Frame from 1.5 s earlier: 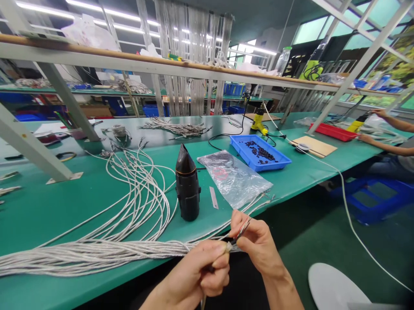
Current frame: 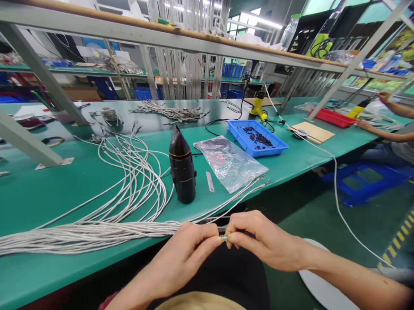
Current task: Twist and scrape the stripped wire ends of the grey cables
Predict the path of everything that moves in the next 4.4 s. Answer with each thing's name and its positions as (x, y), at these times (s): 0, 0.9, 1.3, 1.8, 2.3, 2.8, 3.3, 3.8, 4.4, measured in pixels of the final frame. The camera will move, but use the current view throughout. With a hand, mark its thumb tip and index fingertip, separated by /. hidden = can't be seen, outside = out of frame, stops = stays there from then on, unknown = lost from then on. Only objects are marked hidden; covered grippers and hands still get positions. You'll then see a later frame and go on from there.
grey braided cable with stripped wire ends: (222, 239) (218, 235) (214, 234) (217, 234) (219, 238) (214, 239) (219, 242) (214, 245) (206, 240)
left hand: (223, 239)/(210, 258) (216, 237)/(210, 255) (215, 230)/(208, 259) (217, 236)/(216, 249) (216, 243)/(214, 256) (217, 234)/(200, 260) (216, 243)/(210, 262) (217, 237)/(200, 263) (206, 236)/(194, 262)
right hand: (229, 236)/(232, 248) (223, 232)/(229, 249) (230, 232)/(221, 234) (227, 231)/(226, 237) (223, 238)/(229, 252) (229, 236)/(224, 237) (226, 234)/(228, 247) (221, 243)/(224, 247) (256, 200)/(251, 205)

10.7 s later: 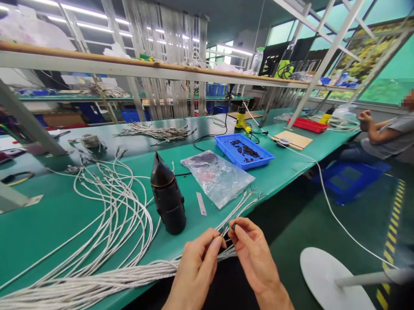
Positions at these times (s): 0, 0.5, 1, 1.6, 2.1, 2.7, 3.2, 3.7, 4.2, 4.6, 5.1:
left hand: (222, 236)/(226, 252) (222, 238)/(222, 259) (222, 238)/(221, 262) (224, 239)/(221, 264) (222, 239)/(221, 262) (223, 239)/(221, 265) (221, 239)/(221, 261) (222, 239)/(218, 265) (221, 243)/(218, 266) stops
right hand: (236, 226)/(235, 222) (229, 231)/(230, 227) (227, 233)/(227, 229) (225, 233)/(226, 231) (227, 234)/(228, 230) (225, 235)/(227, 230) (226, 234)/(228, 228) (226, 234)/(227, 226) (225, 236)/(228, 234) (225, 236)/(228, 237) (224, 235)/(227, 231)

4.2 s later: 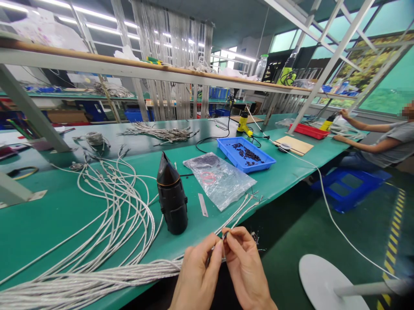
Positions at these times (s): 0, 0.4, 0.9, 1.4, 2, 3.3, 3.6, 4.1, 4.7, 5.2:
grey braided cable with stripped wire ends: (221, 240) (222, 240) (220, 239) (219, 260) (223, 260) (217, 260) (216, 261) (214, 258) stops
left hand: (224, 242)/(222, 266) (223, 244)/(220, 268) (223, 245)/(223, 268) (236, 265)/(228, 257) (221, 262)/(221, 289) (216, 261)/(218, 282) (215, 262)/(218, 282) (213, 259)/(216, 285) (211, 257)/(214, 286) (211, 255)/(214, 284)
right hand: (228, 236)/(231, 234) (229, 236)/(231, 237) (228, 236)/(230, 231) (230, 233)/(231, 224) (237, 228)/(238, 214) (224, 249)/(225, 245) (222, 251)/(222, 246) (219, 250)/(220, 246) (216, 253)/(218, 253) (216, 244)/(218, 252)

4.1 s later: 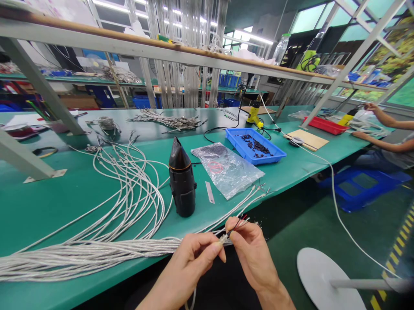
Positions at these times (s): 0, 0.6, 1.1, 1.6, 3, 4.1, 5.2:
grey braided cable with stripped wire ends: (223, 239) (221, 240) (222, 239) (219, 240) (163, 139) (169, 143) (169, 143)
left hand: (223, 240)/(224, 262) (221, 238)/(222, 263) (220, 236)/(222, 261) (217, 238)/(220, 263) (161, 141)/(159, 154) (167, 145)/(159, 153) (168, 146)/(163, 155)
right hand: (228, 233)/(229, 229) (225, 234)/(227, 235) (226, 227)/(227, 234) (222, 230)/(223, 238) (187, 135)/(187, 140) (192, 139)/(192, 143) (192, 140)/(193, 143)

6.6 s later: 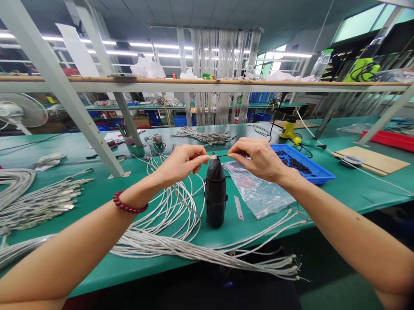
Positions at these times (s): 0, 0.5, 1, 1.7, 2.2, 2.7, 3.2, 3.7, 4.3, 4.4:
left hand: (211, 158)/(205, 168) (211, 157)/(203, 170) (211, 157)/(202, 167) (208, 156)/(198, 170) (210, 158)/(203, 167) (210, 159)/(205, 166) (208, 156)/(206, 168) (210, 159)/(203, 165) (205, 156)/(195, 171) (205, 158)/(197, 172)

